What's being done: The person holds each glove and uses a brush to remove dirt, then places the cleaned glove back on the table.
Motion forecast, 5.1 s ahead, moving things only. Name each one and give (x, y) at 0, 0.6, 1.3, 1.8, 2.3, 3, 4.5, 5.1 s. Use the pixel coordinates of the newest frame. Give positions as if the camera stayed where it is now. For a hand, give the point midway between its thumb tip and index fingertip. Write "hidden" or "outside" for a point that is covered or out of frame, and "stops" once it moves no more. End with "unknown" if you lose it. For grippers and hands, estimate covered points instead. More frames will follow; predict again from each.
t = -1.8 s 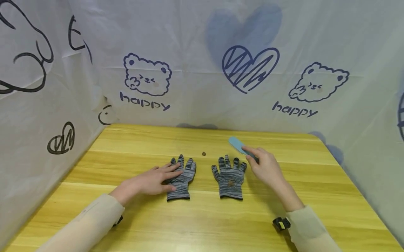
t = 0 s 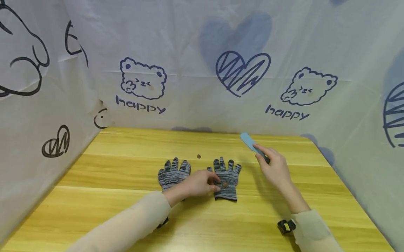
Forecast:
light blue brush: (255, 148) (253, 149) (252, 150) (252, 150) (251, 150) (246, 149) (232, 156) (237, 152)
grey striped knit glove: (225, 181) (229, 185) (227, 182) (225, 179) (224, 177) (219, 165) (215, 154) (216, 153)
small brown dirt clump: (225, 185) (226, 188) (224, 185) (222, 181) (221, 180) (222, 162) hidden (223, 151)
left hand: (219, 183) (216, 187) (215, 177) (213, 175) (212, 174) (211, 159) (209, 150) (209, 151)
right hand: (252, 148) (250, 149) (249, 150) (249, 150) (248, 150) (243, 150) (230, 157) (235, 153)

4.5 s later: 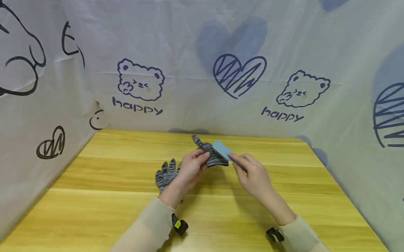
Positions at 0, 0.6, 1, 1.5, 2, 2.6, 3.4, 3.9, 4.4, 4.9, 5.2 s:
grey striped knit glove: (212, 155) (213, 154) (209, 152) (204, 147) (203, 147) (211, 156) (212, 152) stops
small brown dirt clump: hidden (221, 152) (222, 160) (222, 171) (223, 182) stops
left hand: (206, 151) (207, 152) (203, 150) (197, 146) (195, 145) (207, 151) (203, 149) stops

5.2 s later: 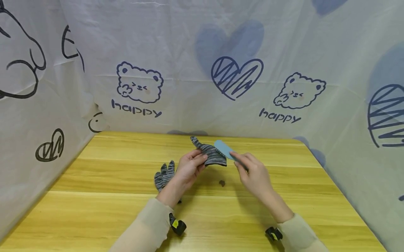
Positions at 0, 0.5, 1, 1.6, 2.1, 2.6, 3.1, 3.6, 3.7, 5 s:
light blue brush: (231, 155) (236, 151) (224, 160) (227, 157) (230, 155) (238, 152) (241, 146) (231, 152) (230, 154) (228, 158)
grey striped knit glove: (211, 154) (211, 154) (211, 156) (211, 155) (213, 154) (211, 152) (213, 154) (216, 156) (217, 158) (219, 160)
left hand: (202, 151) (202, 151) (203, 152) (203, 152) (203, 151) (201, 151) (202, 151) (207, 154) (209, 155) (216, 158)
right hand: (230, 156) (234, 153) (224, 160) (227, 158) (229, 156) (237, 153) (237, 152) (223, 161) (221, 163) (223, 166)

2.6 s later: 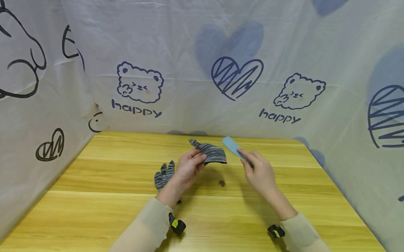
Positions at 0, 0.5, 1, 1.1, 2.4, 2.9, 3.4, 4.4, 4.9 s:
light blue brush: (238, 152) (241, 147) (231, 152) (230, 154) (228, 158) (235, 154) (242, 151) (239, 156) (235, 159)
grey striped knit glove: (211, 153) (213, 154) (216, 156) (217, 158) (219, 160) (224, 156) (225, 152) (226, 155) (220, 159)
left hand: (201, 151) (202, 151) (207, 154) (209, 155) (216, 159) (218, 157) (221, 162) (217, 160) (212, 159)
right hand: (236, 153) (237, 152) (223, 161) (221, 163) (223, 166) (231, 159) (239, 154) (236, 157) (231, 160)

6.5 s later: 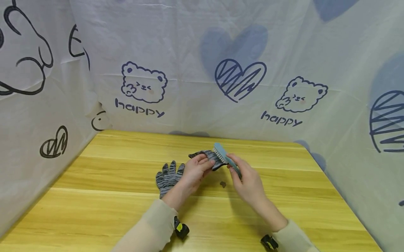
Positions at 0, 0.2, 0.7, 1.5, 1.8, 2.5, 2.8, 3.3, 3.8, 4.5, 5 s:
light blue brush: (228, 160) (226, 163) (227, 162) (233, 156) (237, 156) (227, 160) (229, 158) (233, 157) (238, 154) (226, 159) (229, 158)
right hand: (225, 160) (223, 163) (224, 162) (231, 158) (235, 156) (225, 161) (227, 160) (231, 157) (235, 154) (225, 161) (228, 158)

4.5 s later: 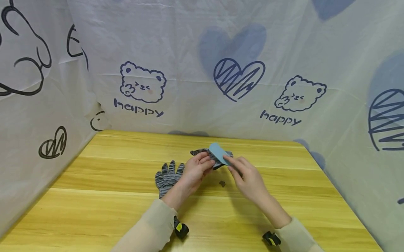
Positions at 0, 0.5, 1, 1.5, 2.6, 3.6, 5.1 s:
light blue brush: (225, 159) (228, 158) (231, 155) (233, 154) (237, 154) (253, 172) (251, 181)
grey striped knit glove: (214, 158) (214, 157) (215, 156) (215, 156) (215, 156) (212, 171) (205, 190)
left hand: (209, 155) (209, 155) (209, 154) (208, 154) (208, 154) (208, 164) (198, 189)
right hand: (224, 160) (227, 158) (229, 156) (231, 155) (235, 154) (247, 169) (242, 176)

